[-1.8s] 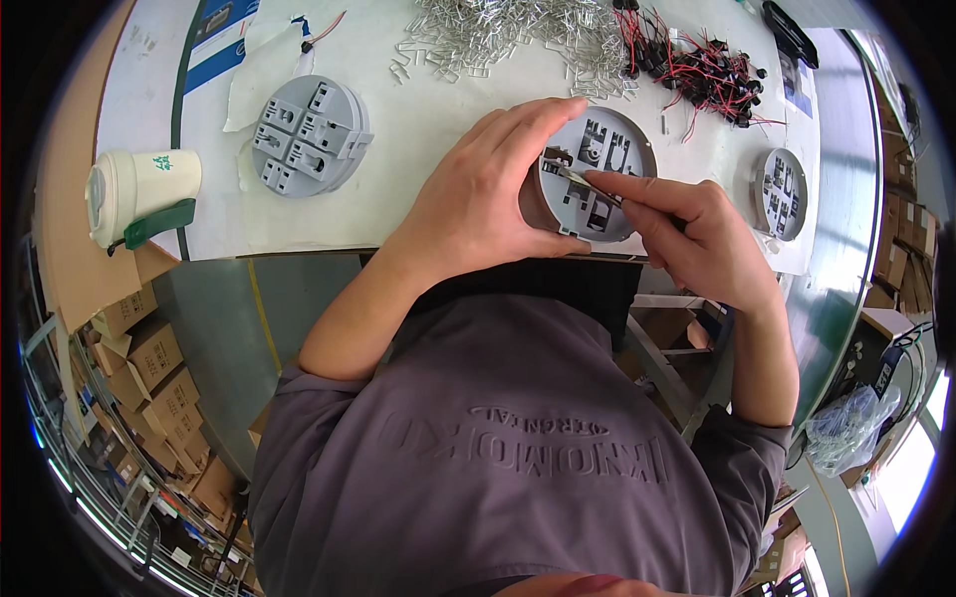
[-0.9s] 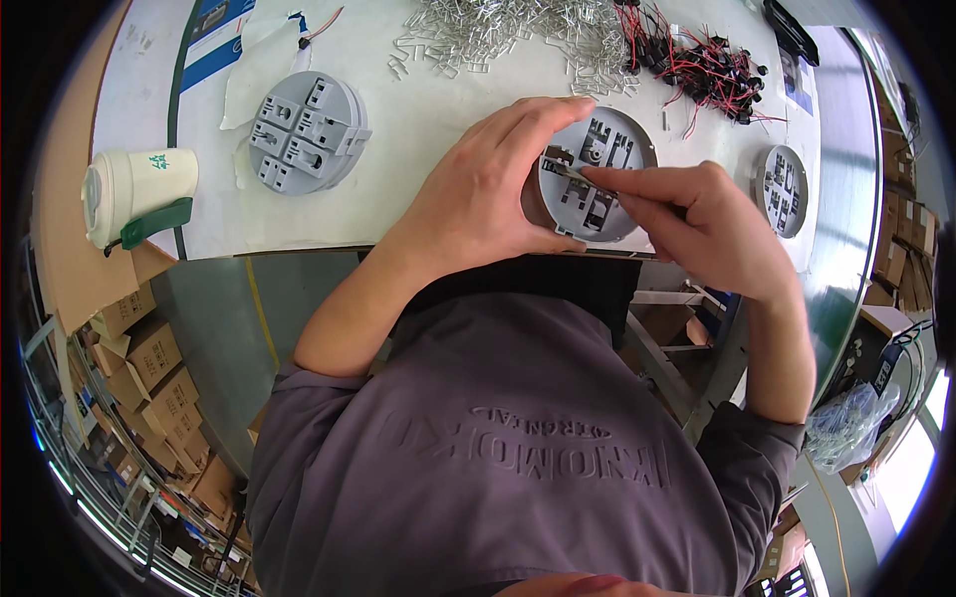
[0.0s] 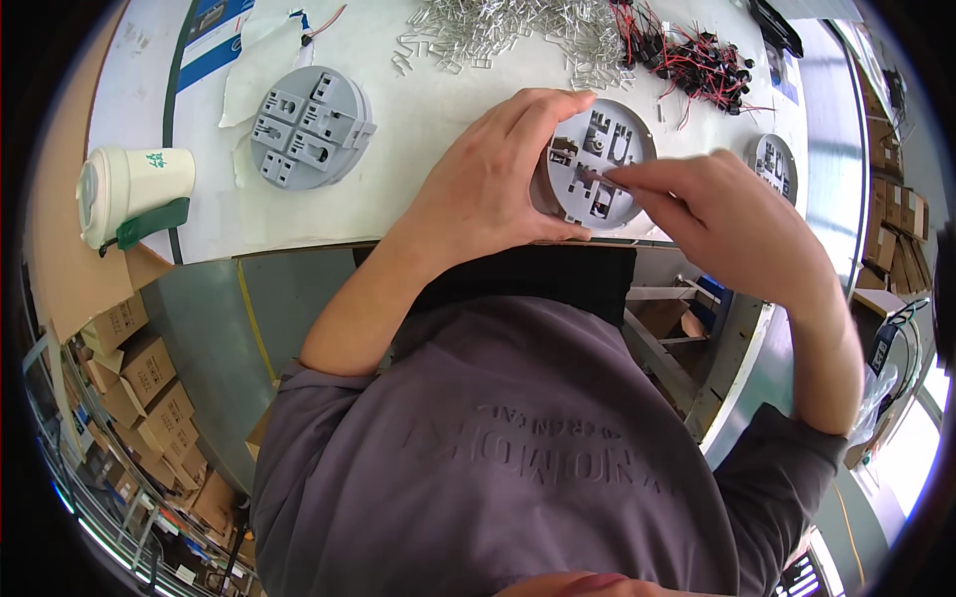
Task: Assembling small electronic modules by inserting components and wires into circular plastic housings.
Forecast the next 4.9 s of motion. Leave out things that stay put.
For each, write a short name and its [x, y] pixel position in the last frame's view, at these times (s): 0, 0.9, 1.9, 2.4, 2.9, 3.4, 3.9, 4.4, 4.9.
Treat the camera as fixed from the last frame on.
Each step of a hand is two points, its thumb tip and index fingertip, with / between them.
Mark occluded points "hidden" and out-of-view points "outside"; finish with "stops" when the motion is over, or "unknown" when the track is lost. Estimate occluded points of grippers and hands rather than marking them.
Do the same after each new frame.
round gray plastic housing: [597, 164] [779, 171] [834, 223] [849, 302] stops
round gray plastic housing: [772, 167] [750, 169] [814, 221] [833, 299] stops
round gray plastic housing: [309, 127] [309, 127] [309, 127] [309, 127] [348, 132] [639, 219] [539, 154] [523, 159] [522, 162]
flat screwdriver: [602, 179] [791, 222] [655, 151] [531, 115] [575, 112] [620, 111] [720, 67] [590, 58] [641, 31]
small green pronged block: hidden [516, 143] [516, 143] [516, 143] [516, 143] [516, 143] [662, 83] [608, 131] [619, 135]
left hand: [572, 224]/[591, 102] [470, 157]/[494, 119] [536, 141]/[547, 136] [427, 174]/[426, 110] [380, 192]/[309, 58] [629, 257]/[638, 174] [575, 215]/[532, 109] [572, 220]/[504, 122] [614, 156]/[601, 109]
right hand: [653, 193]/[626, 186] [772, 225]/[781, 210] [821, 208]/[834, 215] [544, 143]/[537, 118] [556, 89]/[558, 60] [591, 120]/[583, 99] [651, 105]/[662, 72] [605, 84]/[606, 70] [631, 65]/[626, 53]

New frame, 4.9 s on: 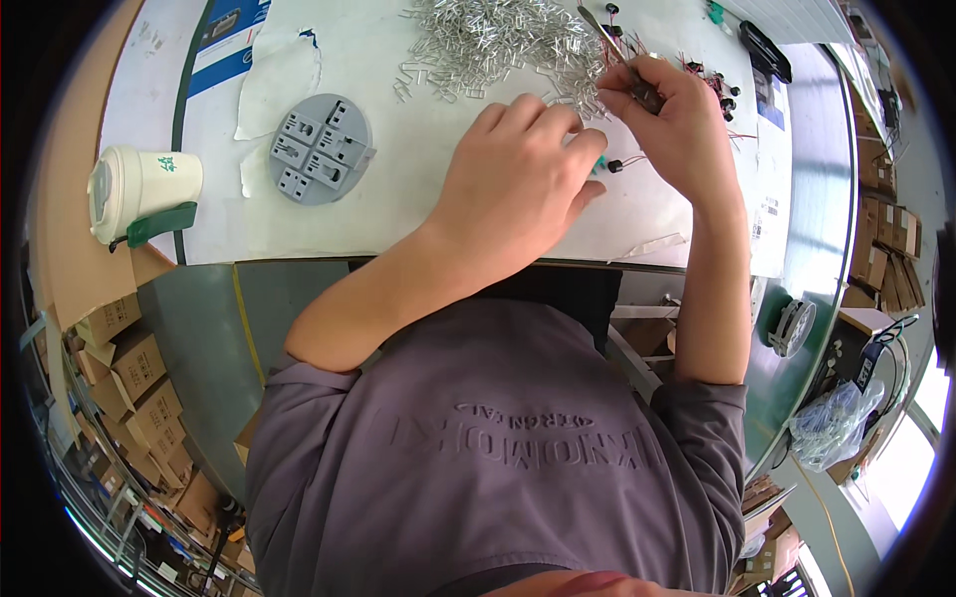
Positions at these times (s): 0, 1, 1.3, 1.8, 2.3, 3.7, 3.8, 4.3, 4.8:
round gray plastic housing: [506, 188] [503, 195] [503, 196] [503, 196] [508, 193] [520, 202] stops
flat screwdriver: [624, 63] [557, 119] [583, 105] [619, 97] [565, 124] [569, 118] [571, 123] [572, 134] [614, 160]
small green pronged block: [600, 163] [487, 154] [489, 155] [490, 154] [488, 155] [487, 163] stops
left hand: [594, 183]/[582, 139] [476, 167]/[480, 142] [476, 165]/[481, 143] [476, 164]/[480, 144] [481, 172]/[480, 137] [490, 178]/[480, 152] stops
right hand: [614, 96]/[610, 84] [540, 154]/[552, 158] [558, 142]/[565, 142] [593, 124]/[596, 121] [546, 147]/[562, 150] [556, 150]/[571, 157] [556, 155]/[576, 166] [559, 155]/[585, 173] [589, 174]/[586, 168]

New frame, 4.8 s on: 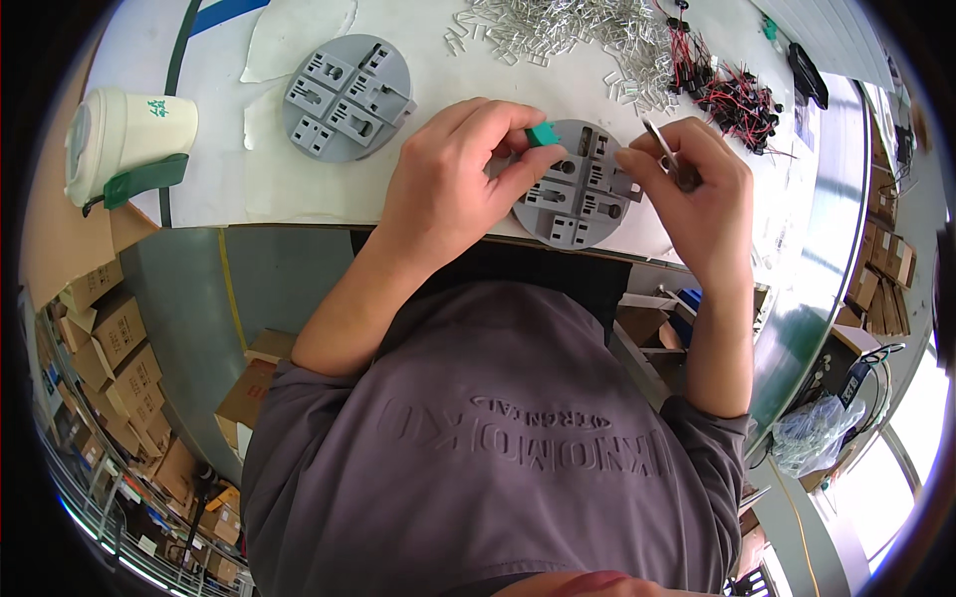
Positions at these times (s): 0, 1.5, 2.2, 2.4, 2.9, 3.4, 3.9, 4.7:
round gray plastic housing: [571, 184] [576, 184] [590, 190] [593, 200] [647, 197] [647, 197] [647, 197] [604, 184]
flat screwdriver: [666, 155] [620, 198] [582, 249] [579, 260] [751, 226] [747, 259] [721, 247] [605, 224]
small green pronged block: [542, 136] [538, 134] [588, 139] [583, 153] [642, 148] stops
black buzzer with red wires: [669, 163] [669, 163] [669, 163] [669, 163] [702, 200] [696, 231] [673, 226] hidden
left hand: [546, 153]/[535, 126] [537, 158]/[539, 125] [568, 157]/[596, 125] [567, 161]/[598, 128] [673, 165]/[695, 139] [658, 229]/[666, 219] [645, 222]/[654, 212] [585, 233]/[599, 173]
right hand: [638, 164]/[637, 157] [631, 178]/[614, 152] [597, 227]/[592, 199] [609, 226]/[609, 197] [683, 213]/[693, 190] [662, 242]/[684, 219] [645, 245]/[662, 213] [636, 232]/[633, 212]

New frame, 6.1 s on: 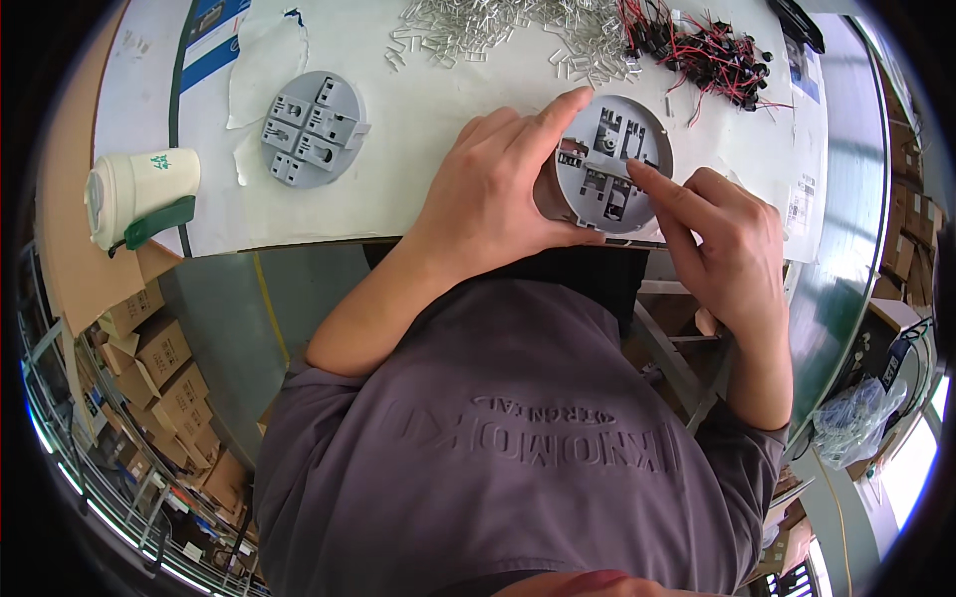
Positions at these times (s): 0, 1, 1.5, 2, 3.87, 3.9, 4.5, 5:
round gray plastic housing: [609, 164] [612, 160] [611, 165] [609, 164] [794, 166] stops
round gray plastic housing: [314, 130] [314, 130] [314, 130] [314, 130] [314, 130] [314, 130] [309, 132] [592, 164]
flat screwdriver: [630, 179] [613, 177] [606, 173] [603, 170] [792, 206] [779, 203] [540, 55] [680, 50]
left hand: [581, 229]/[593, 95] [586, 229]/[592, 95] [593, 224]/[598, 94] [597, 229]/[603, 94] [481, 151]/[509, 126] [474, 146]/[500, 121] [348, 181]/[292, 81] [608, 214]/[573, 111]
right hand: [675, 210]/[636, 172] [662, 205]/[627, 170] [665, 194]/[619, 157] [678, 201]/[624, 159] [765, 205]/[778, 200] [770, 203]/[781, 197] [575, 54]/[577, 55] [651, 99]/[653, 81]

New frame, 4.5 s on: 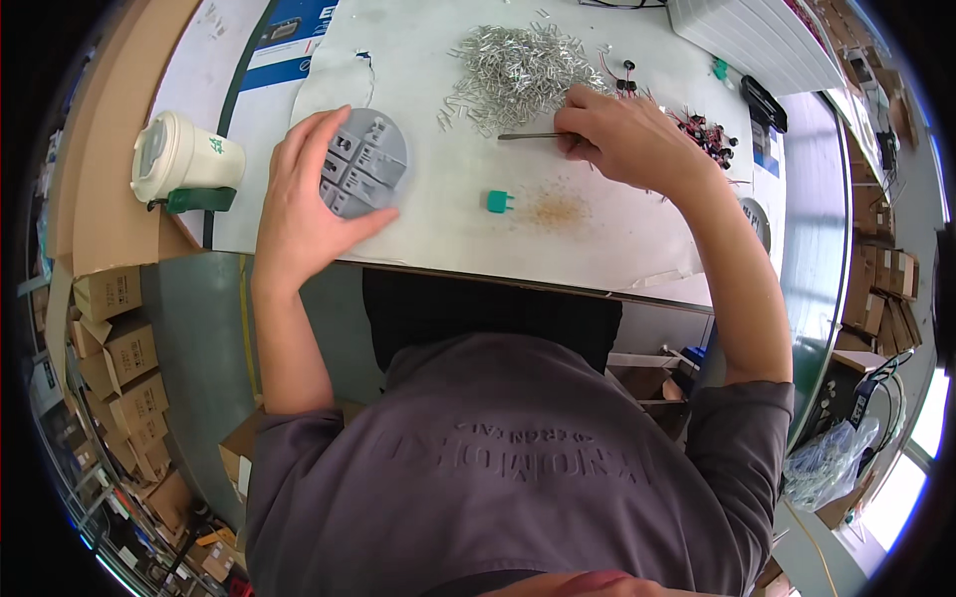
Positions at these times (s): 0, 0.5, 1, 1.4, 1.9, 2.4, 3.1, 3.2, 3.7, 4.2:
round gray plastic housing: [360, 163] [583, 227] [581, 232] [576, 232] [574, 227] [583, 235] [579, 237] [580, 234] [557, 232] [578, 239]
flat screwdriver: [550, 136] [659, 137] [627, 159] [622, 222] [638, 250] [644, 234] [657, 177] [653, 182] [671, 179] [699, 237]
small green pronged block: [497, 201] [497, 201] [497, 201] [497, 201] [497, 201] [589, 192] [594, 200] [594, 199] [566, 193] hidden
black buzzer with red wires: hidden hidden hidden hidden hidden hidden hidden hidden [664, 185] [645, 220]
left hand: [378, 215]/[356, 114] [591, 270]/[572, 183] [594, 279]/[569, 192] [590, 283]/[570, 195] [518, 225]/[504, 157] [574, 211]/[591, 181] [589, 213]/[596, 196] [591, 212]/[602, 191] [564, 213]/[576, 182] [623, 229]/[627, 205]
right hand: [577, 138]/[579, 139] [633, 177]/[636, 162] [608, 192]/[617, 183] [612, 227]/[605, 204] [613, 250]/[617, 221] [616, 244]/[618, 218] [681, 192]/[674, 180] [673, 198]/[662, 183] [674, 194]/[671, 175] [632, 237]/[642, 212]

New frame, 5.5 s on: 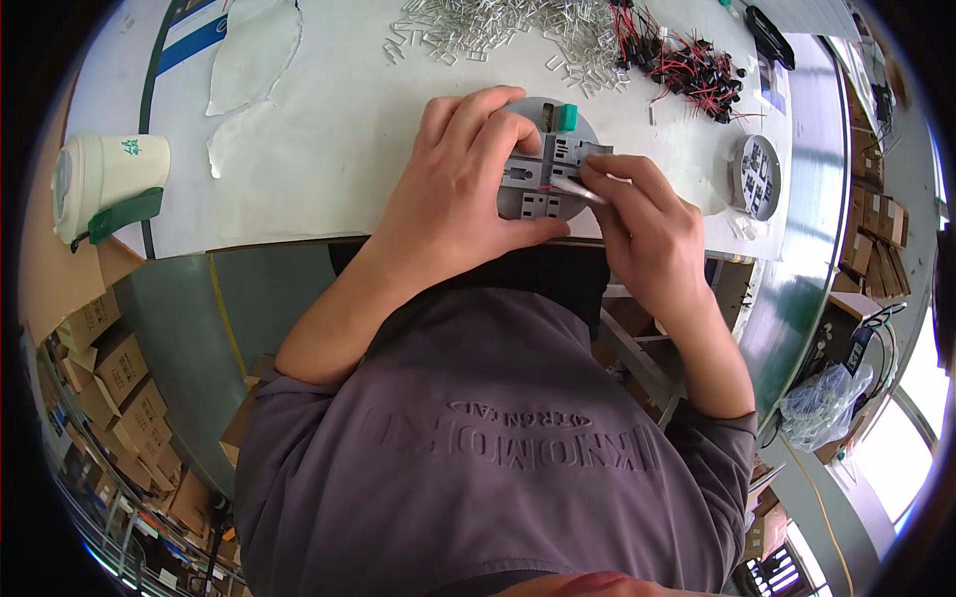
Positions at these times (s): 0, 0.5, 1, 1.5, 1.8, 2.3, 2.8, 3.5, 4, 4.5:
round gray plastic housing: [545, 161] [548, 162] [553, 168] [563, 174] [554, 143] [578, 158] stops
flat screwdriver: [589, 194] [571, 213] [707, 207] [728, 188] [697, 166] [607, 190] [578, 176] [561, 175] [562, 165] [584, 160]
small green pronged block: [566, 118] [566, 118] [568, 119] [537, 119] hidden hidden hidden hidden hidden hidden
left hand: [540, 218]/[533, 150] [546, 220]/[536, 152] [548, 211]/[565, 118] [536, 242]/[622, 126] [527, 215]/[557, 87] [551, 225]/[570, 89] [558, 225]/[573, 87] [561, 224]/[577, 89] [550, 226]/[579, 92] [551, 226]/[571, 86]
right hand: [603, 201]/[593, 179] [605, 214]/[585, 182] [644, 199]/[630, 167] [704, 173]/[679, 158] [682, 175]/[666, 149] [638, 222]/[605, 174] [621, 208]/[581, 166] [611, 197]/[577, 168] [627, 195]/[597, 172] [638, 191]/[616, 163]

